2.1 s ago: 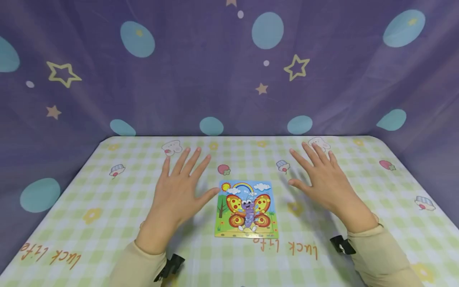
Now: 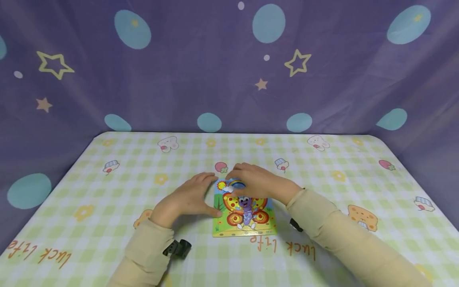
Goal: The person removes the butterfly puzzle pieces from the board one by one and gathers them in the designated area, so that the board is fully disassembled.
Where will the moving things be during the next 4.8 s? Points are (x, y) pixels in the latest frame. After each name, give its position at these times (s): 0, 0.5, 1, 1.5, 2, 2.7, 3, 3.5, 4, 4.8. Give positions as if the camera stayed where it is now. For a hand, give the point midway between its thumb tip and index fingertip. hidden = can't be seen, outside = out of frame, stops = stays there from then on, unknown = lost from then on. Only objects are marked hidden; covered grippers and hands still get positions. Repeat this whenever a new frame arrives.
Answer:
sun and cloud puzzle piece: (228, 188) (228, 188) (228, 188) (227, 188) (228, 188) (228, 187) (227, 187) (234, 186) (250, 180) (271, 173)
right hand: (223, 189) (219, 191) (218, 190) (218, 191) (218, 190) (218, 189) (218, 185) (224, 180) (242, 172) (265, 165)

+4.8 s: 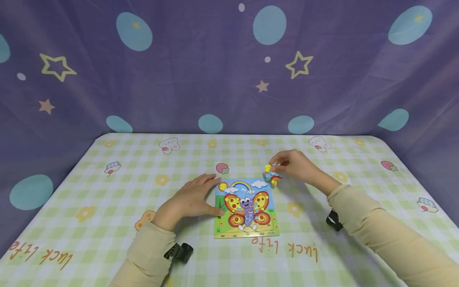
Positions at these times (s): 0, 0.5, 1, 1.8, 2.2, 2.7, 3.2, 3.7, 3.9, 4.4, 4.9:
right hand: (266, 167) (271, 163) (270, 163) (243, 178) (236, 188) (235, 191) (234, 190) (234, 190) (234, 189) (234, 186) (242, 179)

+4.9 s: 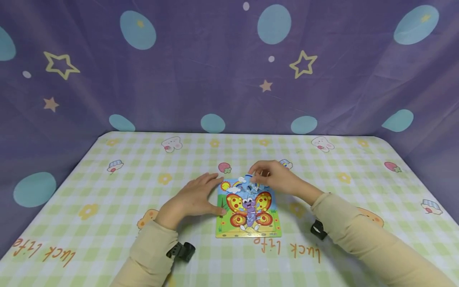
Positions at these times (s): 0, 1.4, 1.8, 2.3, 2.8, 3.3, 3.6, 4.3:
rainbow puzzle piece: (253, 183) (302, 167) stops
right hand: (244, 178) (294, 160) (295, 162) (290, 160) (270, 169) (255, 183) (254, 191) (253, 189)

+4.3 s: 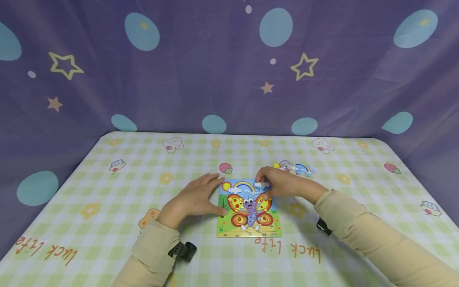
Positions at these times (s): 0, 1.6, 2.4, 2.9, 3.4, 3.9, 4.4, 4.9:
cloud and wing tip puzzle piece: (263, 189) (272, 185) (297, 183) (317, 176) (323, 170) (321, 170) (322, 170) hidden
right hand: (254, 190) (265, 180) (292, 177) (310, 170) (316, 164) (312, 166) (312, 164) (296, 166)

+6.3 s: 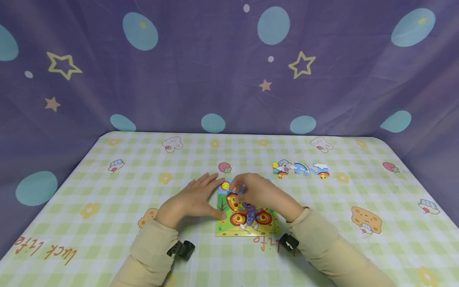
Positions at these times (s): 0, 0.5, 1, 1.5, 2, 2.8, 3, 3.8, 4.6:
tree and wing puzzle piece: (230, 204) (229, 203) (230, 202) (230, 201) (231, 197) (266, 188) (273, 184) (287, 183) (286, 183)
right hand: (228, 196) (223, 205) (223, 205) (223, 204) (223, 198) (256, 182) (265, 179) (276, 178) (264, 178)

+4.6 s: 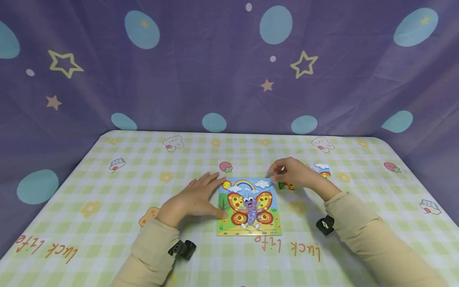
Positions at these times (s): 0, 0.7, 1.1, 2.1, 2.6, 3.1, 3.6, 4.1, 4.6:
butterfly face puzzle piece: (250, 204) (250, 204) (249, 203) (249, 202) (250, 202) (251, 200) (256, 199) (273, 195) (298, 188)
right hand: (265, 177) (244, 194) (242, 199) (242, 199) (243, 197) (243, 194) (251, 189) (269, 183) (292, 177)

